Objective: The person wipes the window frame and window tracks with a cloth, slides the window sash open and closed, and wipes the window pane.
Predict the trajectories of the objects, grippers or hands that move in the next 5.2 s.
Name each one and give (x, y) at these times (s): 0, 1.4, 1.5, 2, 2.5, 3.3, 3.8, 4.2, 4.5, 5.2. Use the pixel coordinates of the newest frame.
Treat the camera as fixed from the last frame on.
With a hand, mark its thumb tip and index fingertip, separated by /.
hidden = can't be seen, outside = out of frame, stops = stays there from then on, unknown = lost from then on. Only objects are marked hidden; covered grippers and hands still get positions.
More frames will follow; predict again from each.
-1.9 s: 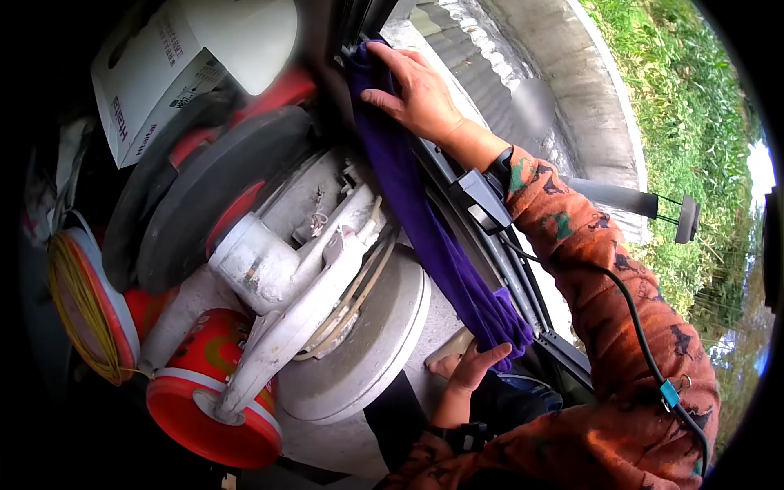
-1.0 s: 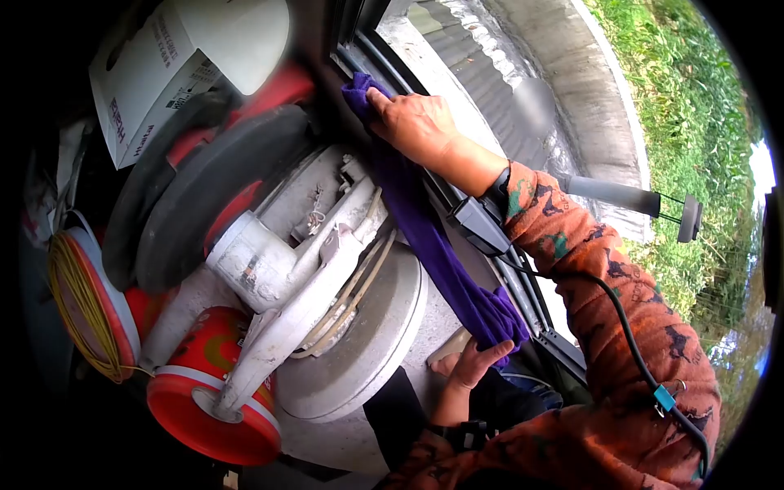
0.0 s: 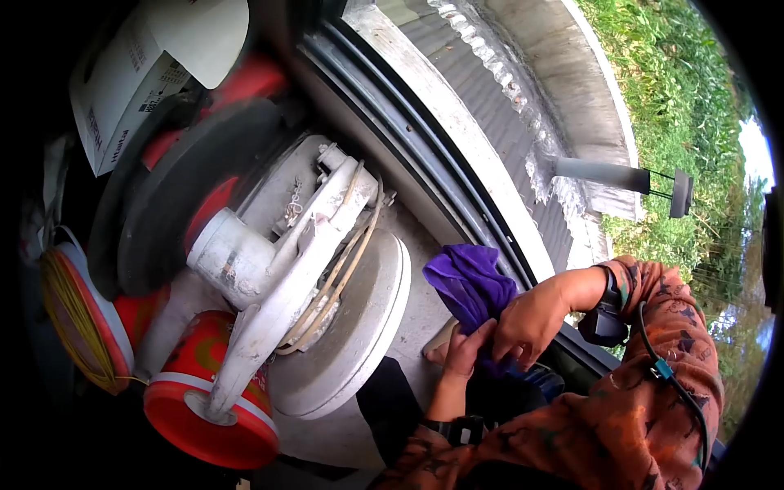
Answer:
purple cloth: (474, 288) (497, 277) (516, 218) (396, 196) (389, 189) (404, 164) (391, 175) (377, 186) (374, 181) (414, 213)
left hand: (488, 319)/(492, 309) (490, 327)/(493, 311) (503, 326)/(505, 308) (479, 304)/(472, 285) (519, 326)/(514, 300) (519, 332)/(515, 304) (518, 326)/(515, 299) (513, 322)/(509, 295) (512, 318)/(508, 292) (521, 322)/(514, 296)
right hand: (518, 356)/(502, 347) (528, 230)/(524, 225) (587, 154)/(572, 147) (332, 62)/(343, 16) (323, 47)/(324, 28) (333, 6)/outside (320, 61)/(336, 46) (308, 78)/(306, 39) (302, 81)/(315, 53) (361, 114)/(365, 96)

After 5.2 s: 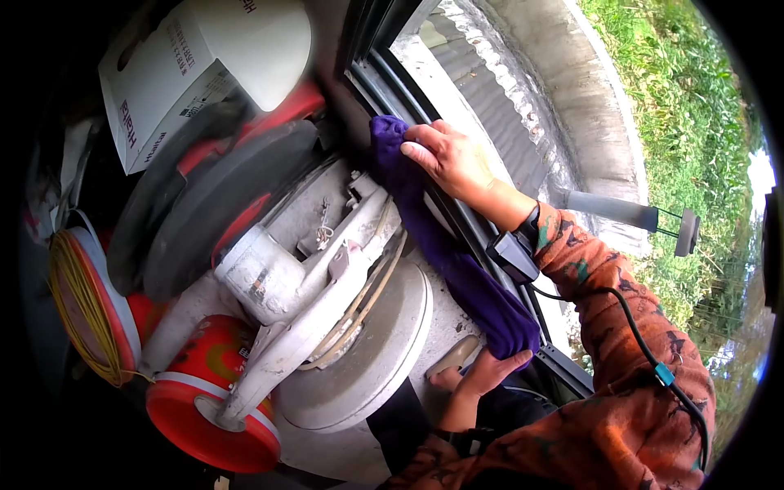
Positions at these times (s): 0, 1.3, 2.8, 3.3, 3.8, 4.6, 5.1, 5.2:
purple cloth: (443, 251) (432, 236) (446, 262) (467, 290) (504, 345) (464, 271) (471, 284) (466, 281)
left hand: (529, 355)/(524, 331) (526, 347)/(524, 329) (524, 358)/(518, 334) (529, 385)/(529, 360) (533, 402)/(533, 379) (535, 377)/(534, 363) (535, 375)/(531, 356) (533, 374)/(531, 355)
right hand: (405, 152)/(408, 133) (361, 96)/(361, 71) (386, 165)/(391, 120) (472, 286)/(479, 240) (504, 292)/(510, 291) (404, 135)/(431, 97) (393, 128)/(399, 124) (390, 146)/(400, 137)

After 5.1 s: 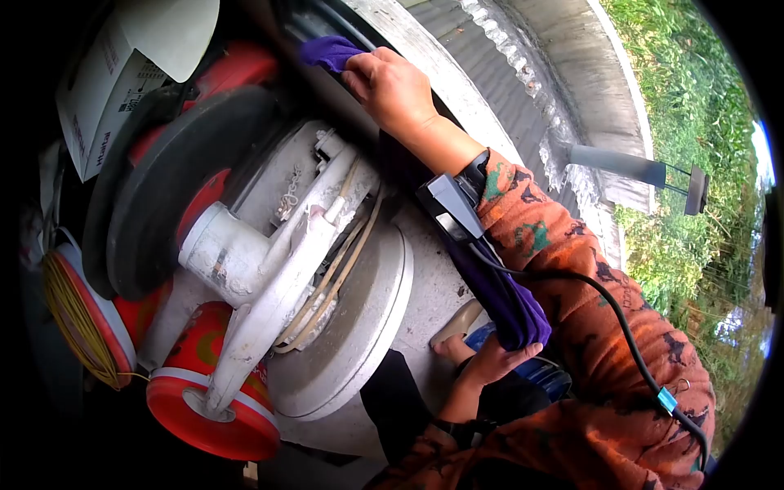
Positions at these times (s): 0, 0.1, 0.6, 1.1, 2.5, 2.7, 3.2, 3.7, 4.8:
purple cloth: (453, 245) (447, 241) (458, 251) (493, 291) (481, 307) (496, 313) (506, 319) (505, 303) (432, 142)
left hand: (539, 349)/(535, 327) (537, 348)/(535, 325) (536, 353)/(531, 327) (539, 367)/(536, 343) (492, 316)/(495, 301) (507, 322)/(504, 305) (518, 331)/(514, 307) (527, 329)/(521, 300) (521, 306)/(519, 311)
right hand: (344, 74)/(352, 70) (341, 93)/(354, 83) (442, 210)/(442, 175) (508, 286)/(502, 256) (518, 359)/(514, 333) (485, 191)/(478, 172) (435, 161)/(433, 159) (512, 259)/(509, 210) (364, 33)/(392, 7)

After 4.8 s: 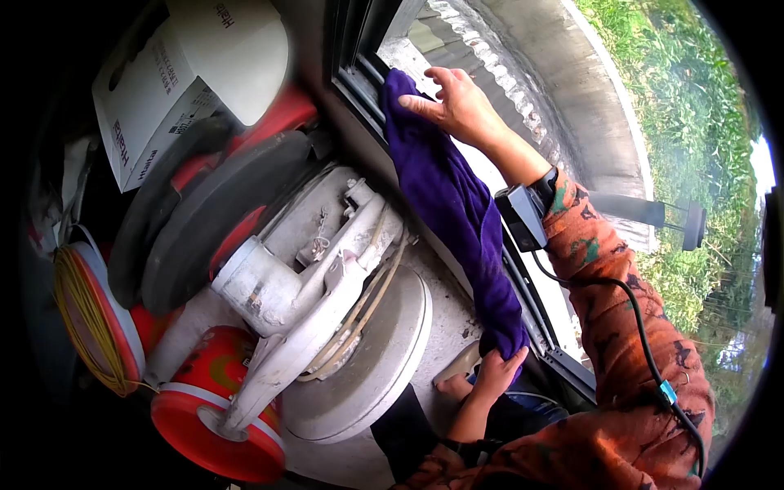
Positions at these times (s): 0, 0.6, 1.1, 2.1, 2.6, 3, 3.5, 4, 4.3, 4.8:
purple cloth: (456, 202) (448, 191) (440, 179) (427, 179) (439, 197) (448, 221) (490, 285) (481, 223) (435, 216) (439, 219)
left hand: (524, 345)/(522, 350) (521, 337)/(517, 351) (522, 334)/(519, 348) (524, 335)/(524, 337) (529, 337)/(527, 325) (523, 345)/(518, 335) (520, 357)/(516, 349) (525, 355)/(518, 340) (513, 340)/(506, 323) (514, 335)/(506, 321)
right hand: (404, 99)/(427, 72) (389, 83)/(409, 67) (398, 62)/(382, 66) (393, 86)/(398, 49) (364, 98)/(378, 65) (427, 163)/(437, 133) (504, 270)/(509, 246) (480, 107)/(489, 95) (363, 90)/(374, 57) (392, 132)/(406, 100)

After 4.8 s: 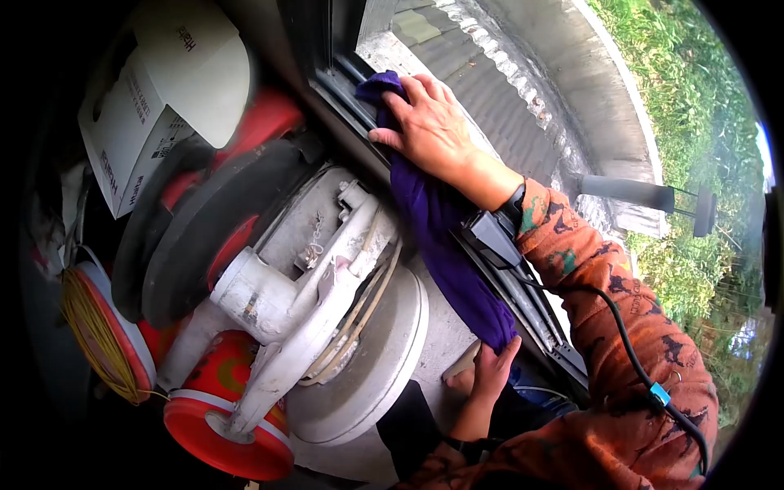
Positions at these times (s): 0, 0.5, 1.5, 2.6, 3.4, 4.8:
purple cloth: (431, 220) (419, 244) (419, 235) (406, 222) (413, 229) (445, 244)
left hand: (516, 336)/(509, 321) (511, 340)/(507, 327) (516, 343)/(510, 323) (513, 347)/(512, 337) (509, 343)/(509, 330) (527, 352)/(522, 339)
right hand: (375, 133)/(389, 98) (320, 89)/(317, 61) (387, 140)/(382, 109) (338, 98)/(324, 70) (367, 117)/(377, 109) (365, 83)/(364, 66)

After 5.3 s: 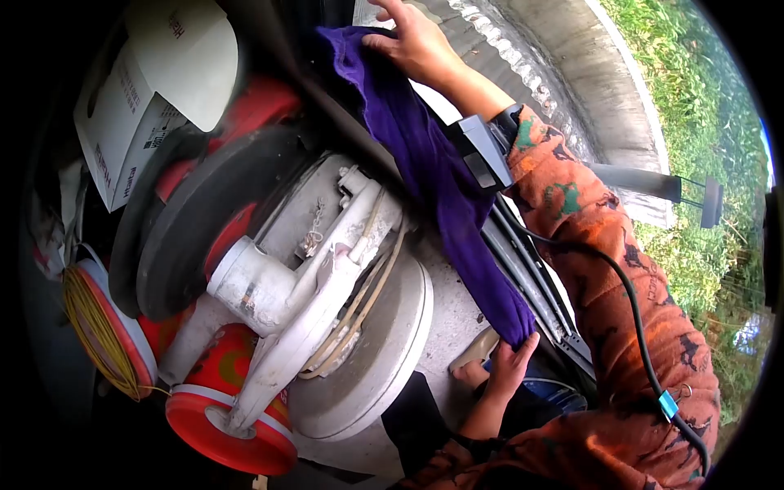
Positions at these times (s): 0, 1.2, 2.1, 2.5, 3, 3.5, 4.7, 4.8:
purple cloth: (439, 178) (471, 269) (520, 310) (533, 326) (532, 326) (542, 319) (677, 305) (650, 328)
left hand: (534, 335)/(529, 322) (528, 350)/(520, 330) (527, 355)/(522, 339) (541, 370)/(534, 367) (541, 369)/(537, 359) (539, 345)/(537, 326) (699, 288)/(704, 272) (687, 293)/(696, 278)
right hand: (373, 23)/(377, 2) (470, 195)/(479, 180) (552, 301)/(554, 297) (561, 318)/(575, 322) (554, 317)/(566, 328) (550, 319)/(559, 327) (695, 330)/(702, 313) (685, 356)/(691, 343)

